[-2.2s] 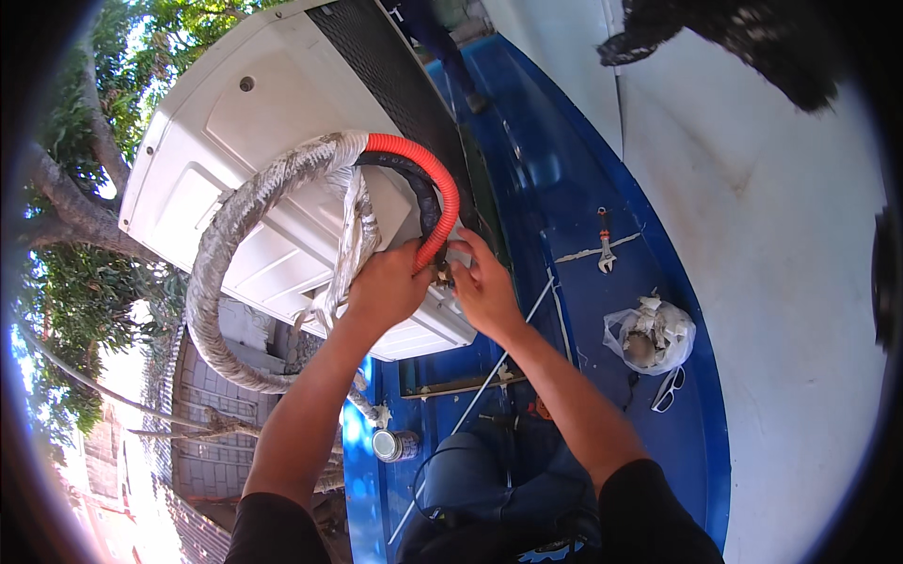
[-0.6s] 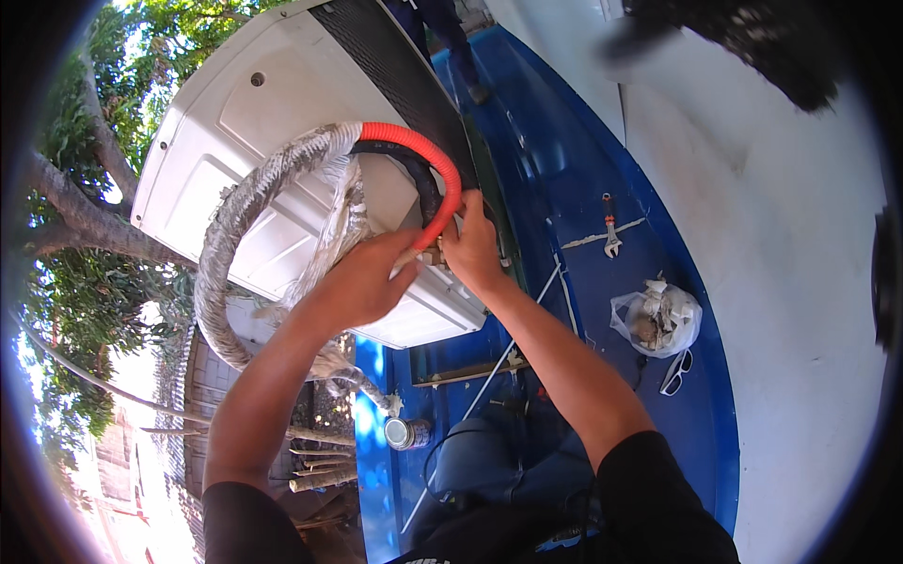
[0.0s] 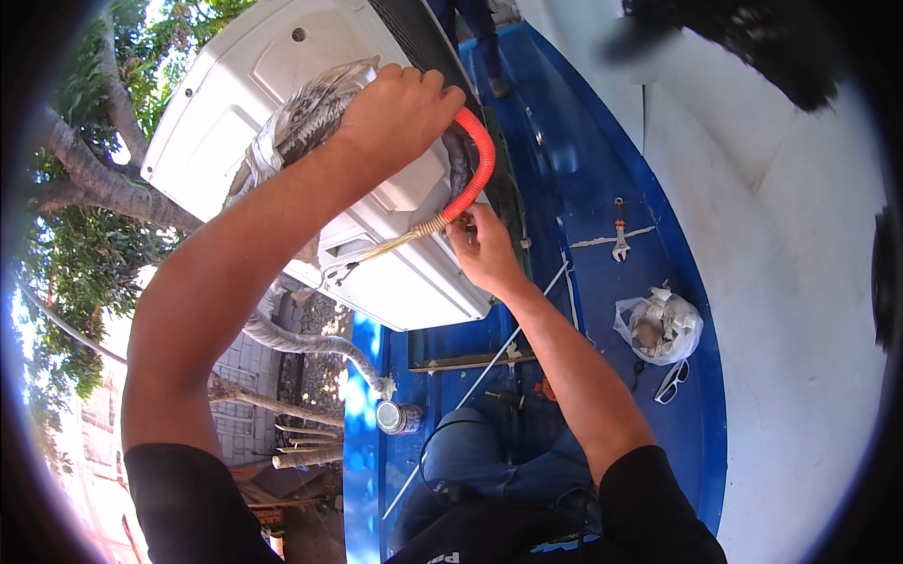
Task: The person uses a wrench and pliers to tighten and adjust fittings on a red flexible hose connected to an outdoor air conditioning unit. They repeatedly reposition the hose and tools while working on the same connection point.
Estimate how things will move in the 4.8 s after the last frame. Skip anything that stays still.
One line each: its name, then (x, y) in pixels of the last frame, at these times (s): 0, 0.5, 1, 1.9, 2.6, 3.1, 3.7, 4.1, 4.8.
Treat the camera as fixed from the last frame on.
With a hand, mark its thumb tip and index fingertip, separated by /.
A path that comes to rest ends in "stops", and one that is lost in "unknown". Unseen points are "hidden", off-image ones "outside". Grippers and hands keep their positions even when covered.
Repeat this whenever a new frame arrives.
red corrugated hose and tape-wrapped pipe bundle: (473, 127) (476, 110) (478, 109) (483, 105) (484, 103) (483, 114) stops
left hand: (427, 125)/(437, 98) (441, 105)/(444, 85) (449, 99)/(457, 71) (444, 103)/(447, 76) (443, 101)/(442, 76) (441, 98)/(438, 74) (443, 95)/(436, 71) (440, 92)/(431, 68) (436, 98)/(424, 75)
right hand: (450, 228)/(456, 214) (456, 210)/(459, 197) (457, 205)/(454, 190) (443, 178)/(447, 168) (444, 167)/(455, 173) (449, 206)/(455, 190) (463, 226)/(479, 180) (478, 194)/(476, 182) (457, 204)/(473, 179)

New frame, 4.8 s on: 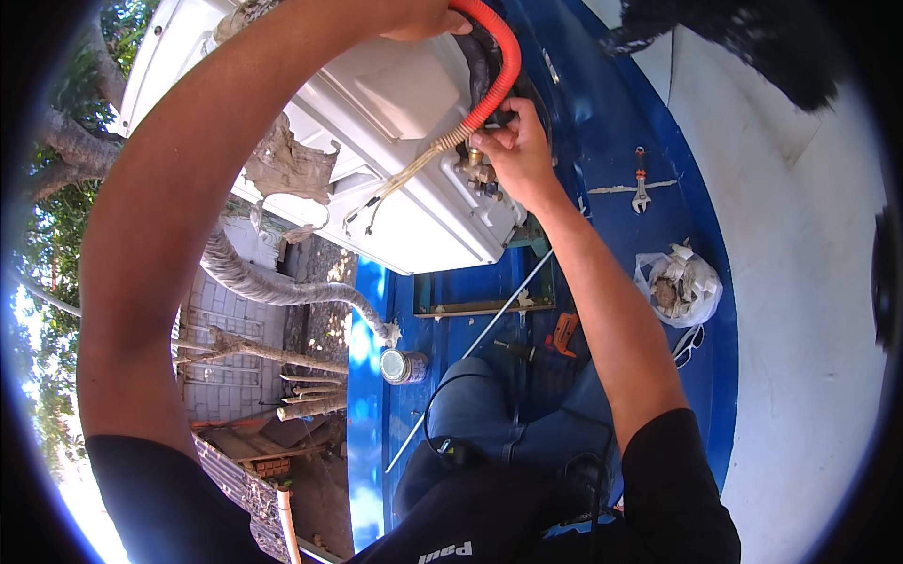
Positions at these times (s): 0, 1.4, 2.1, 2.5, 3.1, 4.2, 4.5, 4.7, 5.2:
red corrugated hose and tape-wrapped pipe bundle: (501, 34) (497, 28) (500, 34) (502, 46) (500, 73) (497, 97) (485, 108) (495, 88) (482, 34)
left hand: (451, 15)/outside (320, 49)/(302, 10) (306, 87)/(306, 34) (323, 63)/(297, 6) (334, 53)/(271, 61) (318, 62)/(293, 43) (271, 67)/(272, 37) (269, 69)/(285, 33) (316, 67)/(305, 21)
right hand: (472, 136)/(491, 111) (454, 116)/(467, 84) (465, 117)/(459, 107) (462, 129)/(459, 115) (481, 134)/(479, 108) (485, 132)/(480, 114) (477, 130)/(472, 111) (477, 133)/(472, 115) (457, 132)/(471, 100)

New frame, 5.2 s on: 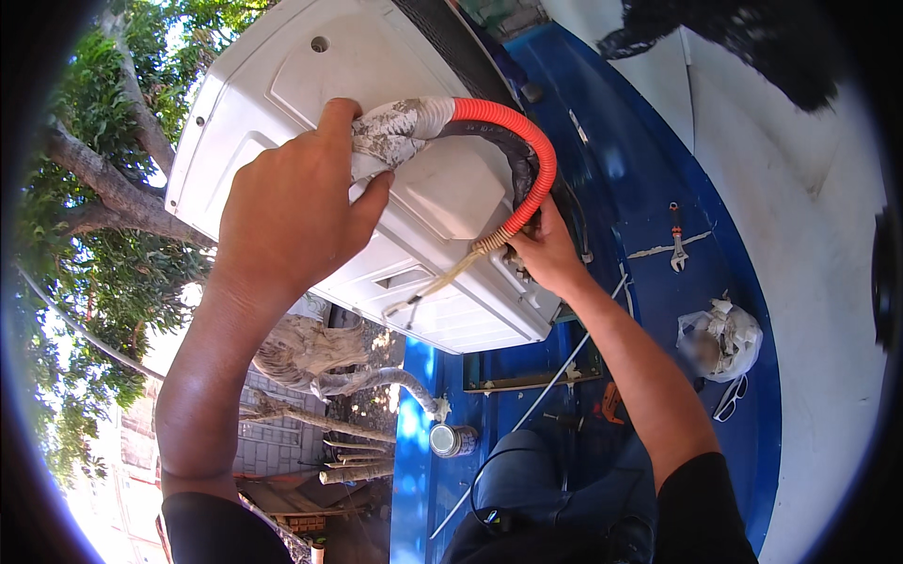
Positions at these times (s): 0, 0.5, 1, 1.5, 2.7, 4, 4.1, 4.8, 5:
left hand: (367, 175)/(350, 125) (361, 182)/(321, 156) (366, 186)/(318, 158) (373, 214)/(321, 166) (365, 221)/(308, 186) (358, 234)/(309, 196) (359, 238)/(310, 198) (366, 225)/(313, 182) (379, 186)/(323, 147)
right hand: (502, 222)/(513, 187) (503, 208)/(507, 190) (503, 202)/(506, 182) (507, 197)/(509, 183) (496, 213)/(505, 184) (513, 232)/(517, 213) (517, 233)/(519, 216) (515, 223)/(514, 199) (516, 236)/(509, 198)

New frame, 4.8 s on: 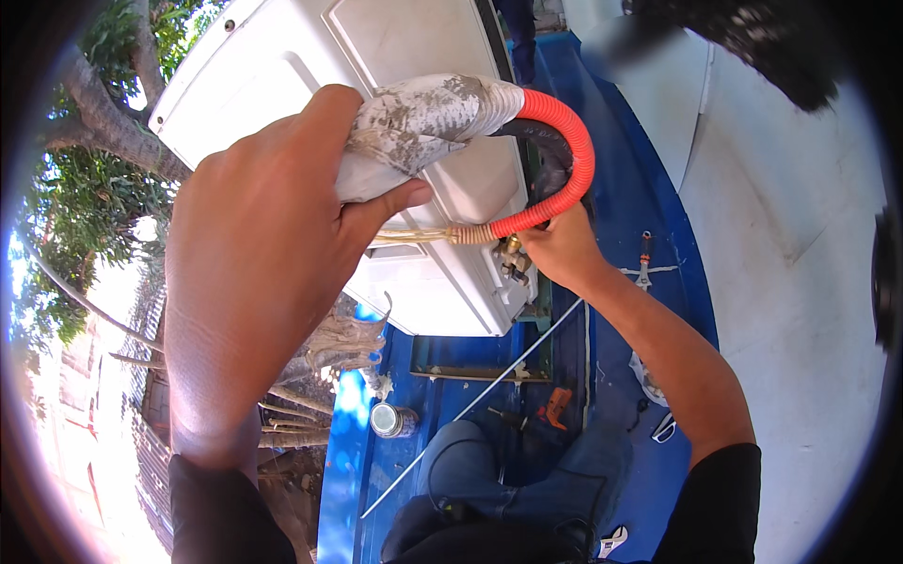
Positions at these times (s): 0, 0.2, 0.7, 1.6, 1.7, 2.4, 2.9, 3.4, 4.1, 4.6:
red corrugated hose and tape-wrapped pipe bundle: (567, 123) (557, 117) (549, 113) (562, 171) (556, 184) (556, 194) (565, 149) (557, 127) (561, 141) (562, 140)
left hand: (402, 188)/(353, 124) (422, 149)/(366, 90) (438, 138)/(355, 125) (427, 153)/(363, 133) (430, 154)/(368, 132) (446, 145)/(387, 129) (417, 164)/(448, 84) (452, 147)/(392, 120) (445, 132)/(412, 80) (422, 135)/(413, 82)
right hand: (515, 218)/(519, 195) (511, 231)/(512, 193) (526, 225)/(525, 202) (516, 223)/(513, 212) (519, 222)/(512, 211) (521, 221)/(512, 213) (510, 230)/(517, 220) (496, 231)/(507, 222) stops

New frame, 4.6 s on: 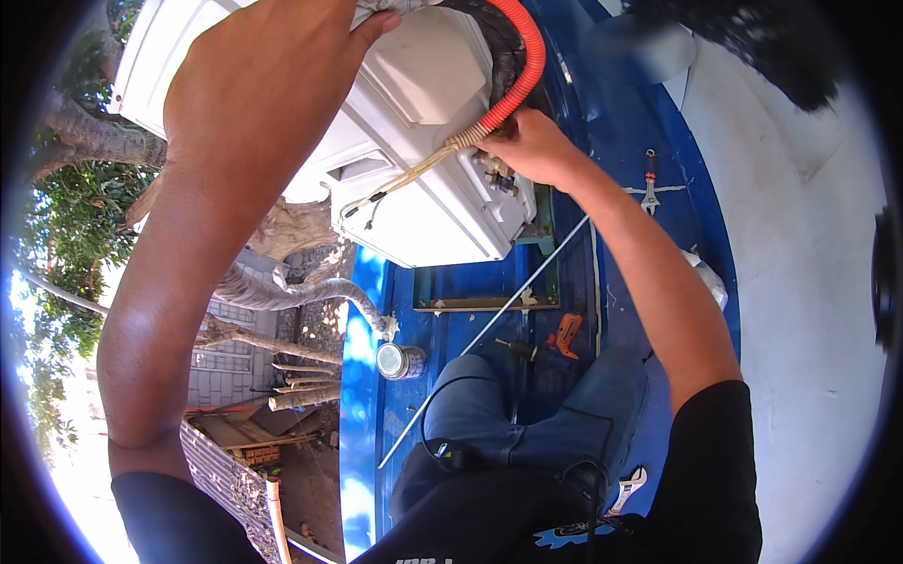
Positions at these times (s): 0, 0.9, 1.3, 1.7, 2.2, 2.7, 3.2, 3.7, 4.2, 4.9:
red corrugated hose and tape-wrapped pipe bundle: (528, 30) (529, 32) (534, 42) (534, 50) (535, 51) (517, 90) (520, 88) (521, 21) (510, 5) (511, 5)
left hand: (352, 30)/outside (372, 41)/outside (290, 52)/outside (271, 86)/(290, 47) (257, 96)/(265, 74) (279, 91)/(279, 72) (359, 93)/(361, 86) (342, 39)/(380, 47) (285, 19)/(337, 9) (289, 21)/outside
right hand: (479, 142)/(488, 137) (481, 146)/(496, 137) (484, 142)/(493, 139) (483, 141)/(491, 139) (482, 140)/(502, 132) (482, 142)/(495, 138) (487, 143)/(496, 141) (482, 143)/(489, 148) (482, 145)/(497, 156) (485, 150)/(504, 159)

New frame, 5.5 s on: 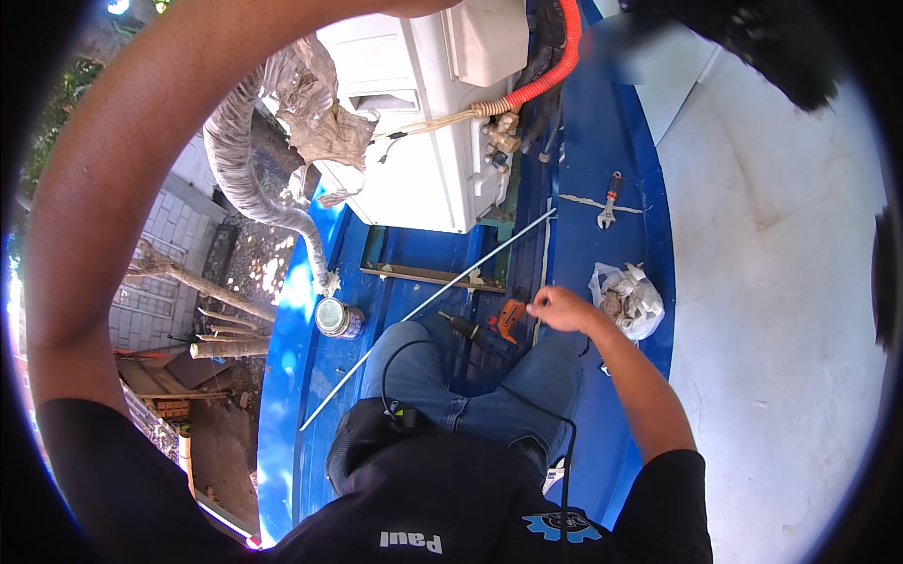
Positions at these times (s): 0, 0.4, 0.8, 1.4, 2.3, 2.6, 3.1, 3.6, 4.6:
red corrugated hose and tape-wrapped pipe bundle: (571, 21) (592, 31) (561, 29) (569, 23) (586, 12) (583, 4) outside stops
adjustable wrench with orange and black handle: (611, 202) (611, 202) (611, 202) (612, 199) (582, 200) (564, 198) (567, 192) (574, 190) (535, 187)
right hand: (527, 309)/(537, 311) (547, 308)/(551, 309) (601, 235)/(602, 234) (605, 223)/(601, 215) (554, 160)/(545, 178) (538, 140)/(526, 160) (536, 144)/(531, 168) (539, 139)/(532, 158) (519, 132)/(509, 145)

